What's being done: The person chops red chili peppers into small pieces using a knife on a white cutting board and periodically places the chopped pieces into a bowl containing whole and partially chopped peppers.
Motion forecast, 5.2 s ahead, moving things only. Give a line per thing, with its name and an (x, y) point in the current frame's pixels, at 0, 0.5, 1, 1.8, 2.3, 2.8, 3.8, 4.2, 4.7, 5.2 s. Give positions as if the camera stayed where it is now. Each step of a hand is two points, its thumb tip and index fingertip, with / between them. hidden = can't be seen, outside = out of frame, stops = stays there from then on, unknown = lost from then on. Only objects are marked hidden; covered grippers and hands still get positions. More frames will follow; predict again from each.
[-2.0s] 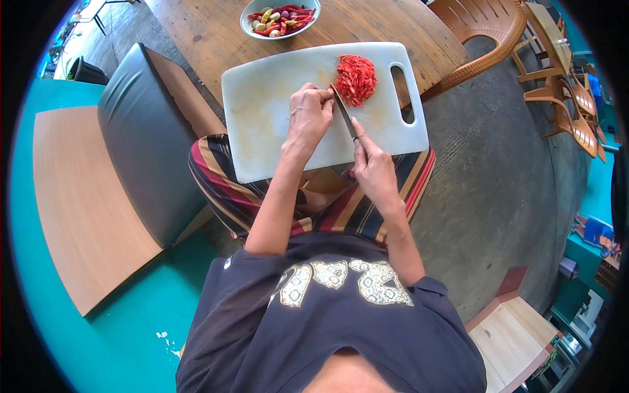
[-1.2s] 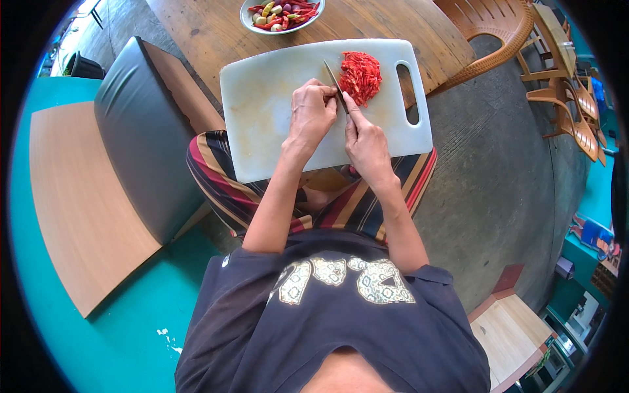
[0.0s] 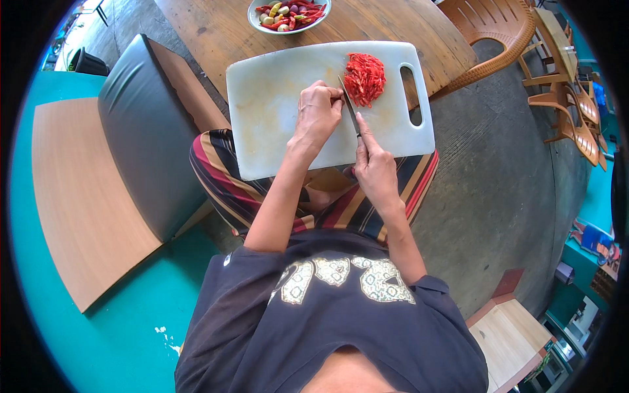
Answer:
small kitchen knife with dark handle: (355, 122) (355, 122) (355, 118) (357, 132) (362, 120) (357, 119) (360, 126) (357, 121) (352, 106) (363, 127)
right hand: (357, 143)/(358, 115) (356, 143)/(358, 114) (361, 136)/(359, 110) (359, 150)/(361, 120) (367, 134)/(365, 110) (360, 137)/(360, 111) (366, 141)/(363, 116) (360, 140)/(359, 116) (357, 123)/(355, 98) (368, 143)/(364, 118)

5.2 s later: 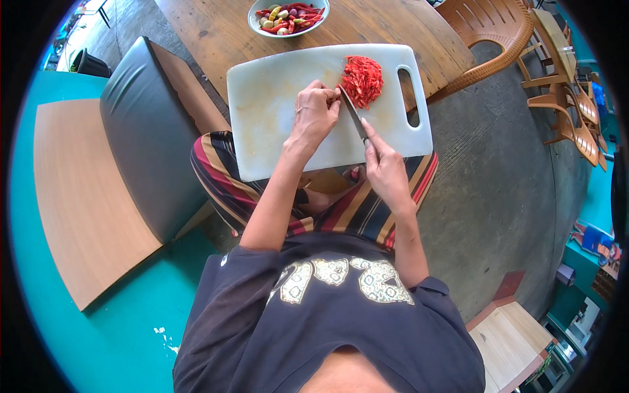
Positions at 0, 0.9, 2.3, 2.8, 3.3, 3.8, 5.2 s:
small kitchen knife with dark handle: (361, 129) (349, 106) (358, 119) (355, 121) (353, 124) stops
right hand: (366, 144)/(362, 120) (354, 124)/(352, 98) (362, 136)/(362, 110) (360, 137)/(358, 111) (357, 144)/(356, 116) (363, 139)/(359, 115) (362, 141)/(359, 117)

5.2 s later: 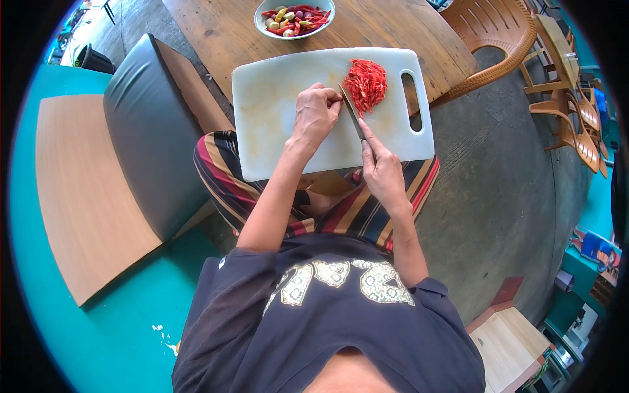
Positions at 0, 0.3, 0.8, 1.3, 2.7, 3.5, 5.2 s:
small kitchen knife with dark handle: (359, 129) (352, 117) (366, 130) (357, 126) (352, 122) (367, 130) (354, 145)
left hand: (338, 101)/(339, 96) (336, 102)/(337, 96) (336, 100)/(336, 96) (335, 100)/(336, 96) (333, 102)/(335, 98) (294, 82)/(290, 85) (295, 9)/(297, 6)
right hand: (364, 144)/(361, 120) (357, 134)/(355, 109) (368, 143)/(364, 123) (361, 142)/(359, 120) (356, 138)/(354, 117) (374, 145)/(370, 125) (357, 161)/(359, 136)

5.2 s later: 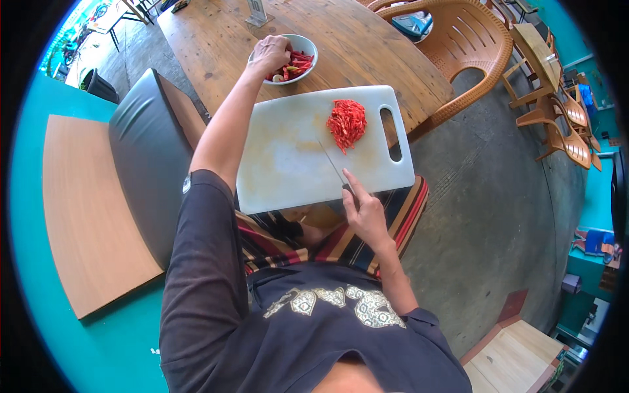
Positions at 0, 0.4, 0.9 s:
small kitchen knife with dark handle: (341, 178) (349, 156) (334, 162)
left hand: (286, 52)/(288, 50) (296, 70)/(292, 62) (283, 60)/(278, 56)
right hand: (344, 192)/(345, 170) (351, 180)/(356, 156) (339, 185)/(338, 162)

